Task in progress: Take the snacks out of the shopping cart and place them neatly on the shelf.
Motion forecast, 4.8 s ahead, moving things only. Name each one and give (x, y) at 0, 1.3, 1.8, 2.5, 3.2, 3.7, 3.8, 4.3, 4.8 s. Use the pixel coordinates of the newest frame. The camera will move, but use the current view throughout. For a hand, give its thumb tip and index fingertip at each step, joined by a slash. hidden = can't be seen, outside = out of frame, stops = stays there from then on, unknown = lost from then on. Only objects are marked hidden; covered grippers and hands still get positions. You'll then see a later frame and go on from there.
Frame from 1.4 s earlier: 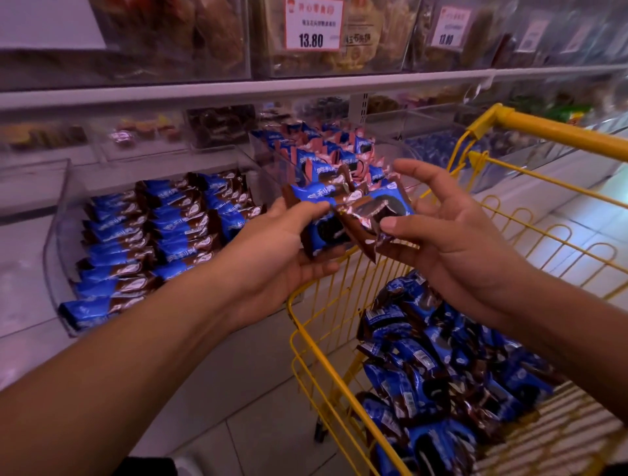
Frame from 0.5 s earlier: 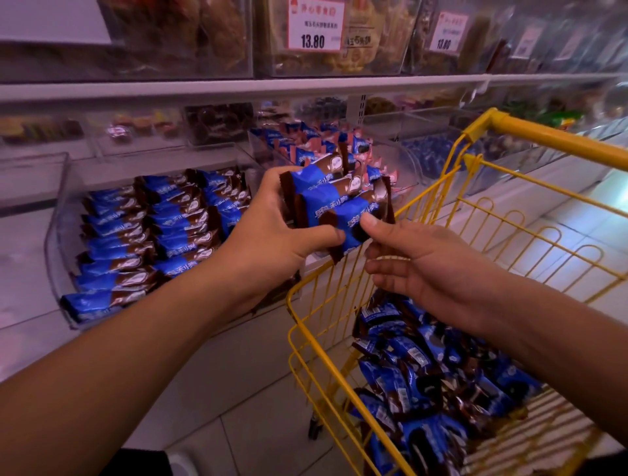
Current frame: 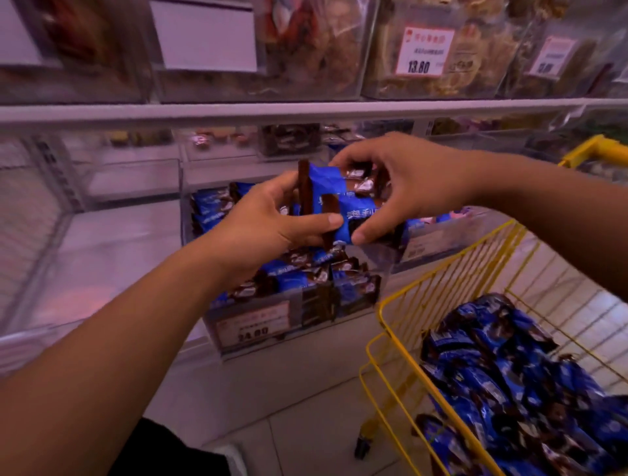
stack of blue and brown cookie packs: (343, 201) (349, 252) (349, 252) (349, 252) hidden hidden hidden hidden hidden
single blue and brown cookie pack: hidden hidden hidden hidden hidden (447, 227) (422, 243) (453, 233) (359, 248)
pair of blue and brown cookie packs: hidden hidden hidden hidden (494, 308) (394, 229) (384, 234) (357, 215) (280, 197)
left hand: (339, 222)/(335, 181) (329, 239)/(320, 228) unknown

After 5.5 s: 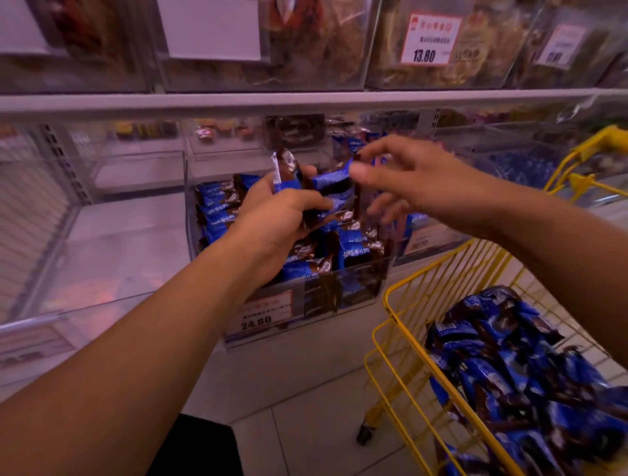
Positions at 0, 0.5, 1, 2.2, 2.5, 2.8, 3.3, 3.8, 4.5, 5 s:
pair of blue and brown cookie packs: (312, 186) (214, 192) (123, 197) (83, 206) (91, 227) (69, 239) (58, 231) (61, 228) (75, 235) (75, 235)
clear plastic bin with price tag: (289, 250) (289, 250) (289, 250) (289, 250) (289, 250) (289, 250) (289, 250) (289, 250) (276, 235) (282, 229)
left hand: (329, 205)/(317, 176) (164, 174)/(174, 175) (112, 233)/(110, 187) (82, 238)/(56, 196) (39, 241)/outside (4, 250)/outside (23, 290)/(28, 289) (47, 279)/(31, 283) (278, 294)/(272, 290) (273, 254)/(271, 244)
right hand: (348, 168)/(348, 168) (272, 218)/(253, 164) (137, 190)/(126, 164) (82, 231)/(96, 167) (79, 243)/(83, 222) (52, 247)/(65, 220) (69, 236)/(69, 222) (77, 240)/(67, 202) (351, 288)/(339, 263) (345, 246)/(339, 237)

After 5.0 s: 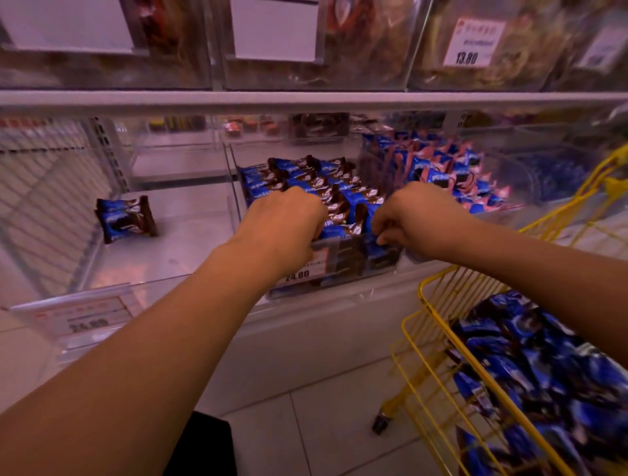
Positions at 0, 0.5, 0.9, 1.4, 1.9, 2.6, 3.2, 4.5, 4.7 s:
stack of blue and brown cookie packs: (363, 199) (343, 192) (364, 205) stops
single blue and brown cookie pack: (367, 218) (348, 209) (378, 225) stops
pair of blue and brown cookie packs: (126, 219) (126, 219) (126, 219) (121, 250) stops
stack of blue and brown cookie packs: hidden hidden hidden hidden hidden hidden hidden (471, 273) (435, 270)
clear plastic bin with price tag: (142, 250) (142, 250) (153, 245) (136, 279) (159, 271) stops
yellow wire shopping cart: (535, 339) (535, 339) (535, 339) (535, 339) (605, 355) (561, 395) (498, 359) (499, 341) (499, 341)
left hand: (313, 243)/(313, 234) (300, 257)/(301, 247) (95, 321)/(83, 312) (68, 370)/(36, 387) (416, 351)/(419, 313) (380, 447)/(358, 415) (369, 415)/(360, 387) (418, 279)/(420, 290) (395, 272)/(411, 272)
right hand: (379, 239)/(373, 230) (365, 230)/(365, 233) (187, 284)/(176, 278) (165, 347)/(163, 345) (472, 409)/(539, 435) (457, 466)/(450, 428) (397, 387)/(385, 330) (496, 256)/(471, 240) (468, 266)/(443, 250)

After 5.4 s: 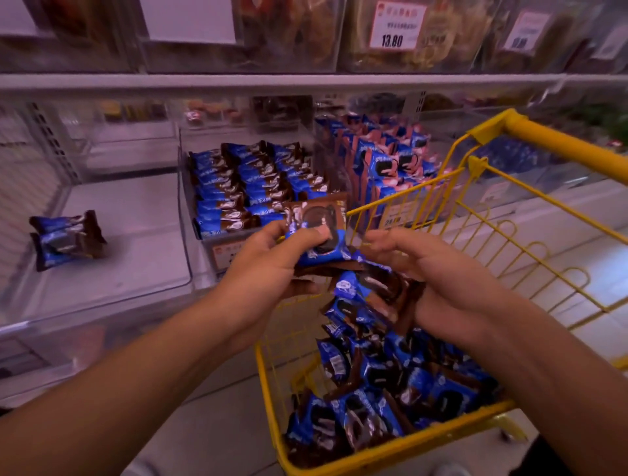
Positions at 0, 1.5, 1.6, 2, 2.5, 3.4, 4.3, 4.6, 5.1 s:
stack of blue and brown cookie packs: (343, 257) (325, 262) (298, 258) outside (17, 262) hidden hidden hidden (45, 262)
stack of blue and brown cookie packs: hidden hidden hidden hidden hidden hidden hidden (358, 362) (339, 264)
left hand: (325, 229)/(323, 225) (334, 317)/(327, 241) (297, 314)/(284, 225) (2, 218)/outside outside (76, 238)/(70, 255) (318, 400)/(303, 384) (327, 377)/(323, 358) (307, 267)/(303, 259)
right hand: (363, 248)/(354, 240) (349, 300)/(326, 213) (324, 309)/(289, 215) (48, 222)/(25, 184) (39, 282)/(60, 253) (214, 220)/(262, 232) (416, 400)/(392, 375) (413, 418)/(411, 369) (358, 245)/(400, 266)

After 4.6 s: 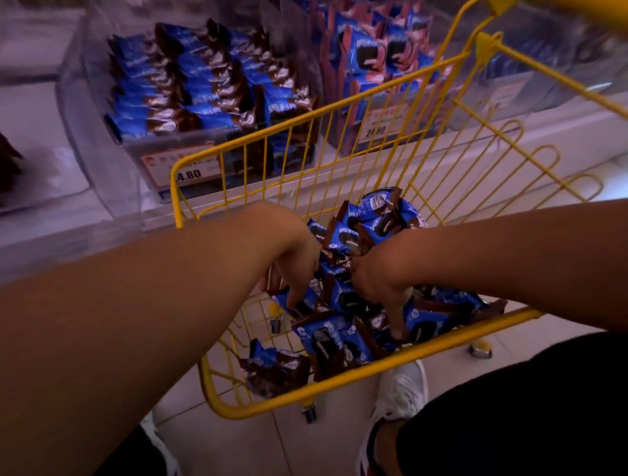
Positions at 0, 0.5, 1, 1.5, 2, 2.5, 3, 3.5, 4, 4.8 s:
stack of blue and brown cookie packs: (329, 290) (294, 170) (244, 139) (238, 129) (230, 140) (243, 146) (250, 167) (257, 133) (239, 133) outside
left hand: (293, 304)/(291, 285) (251, 174)/(248, 165) (170, 106)/(221, 130) (209, 174)/(200, 103) (205, 179)/(185, 100) (179, 116)/(188, 92) (184, 92)/(235, 122) (227, 169)/(236, 123) (215, 151)/(247, 131) outside
right hand: (381, 341)/(385, 295) (311, 139)/(368, 168) (249, 152)/(258, 118) (243, 138)/(254, 37) (264, 113)/(256, 120) (270, 106)/(282, 113) (230, 114)/(254, 101) (263, 39)/(269, 64) (228, 70)/(228, 125) outside

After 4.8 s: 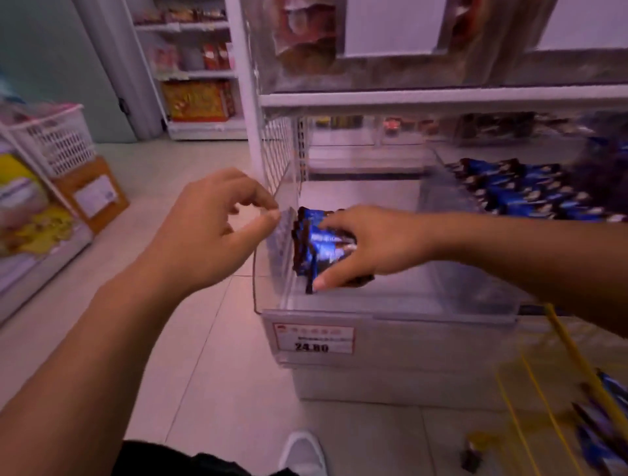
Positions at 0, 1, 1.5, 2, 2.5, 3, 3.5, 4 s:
stack of blue and brown cookie packs: (336, 259) (311, 270) stops
left hand: (280, 206)/(276, 211) outside outside outside (609, 389)/(618, 396) outside outside outside
right hand: (314, 284)/(332, 258) outside outside outside outside outside outside outside

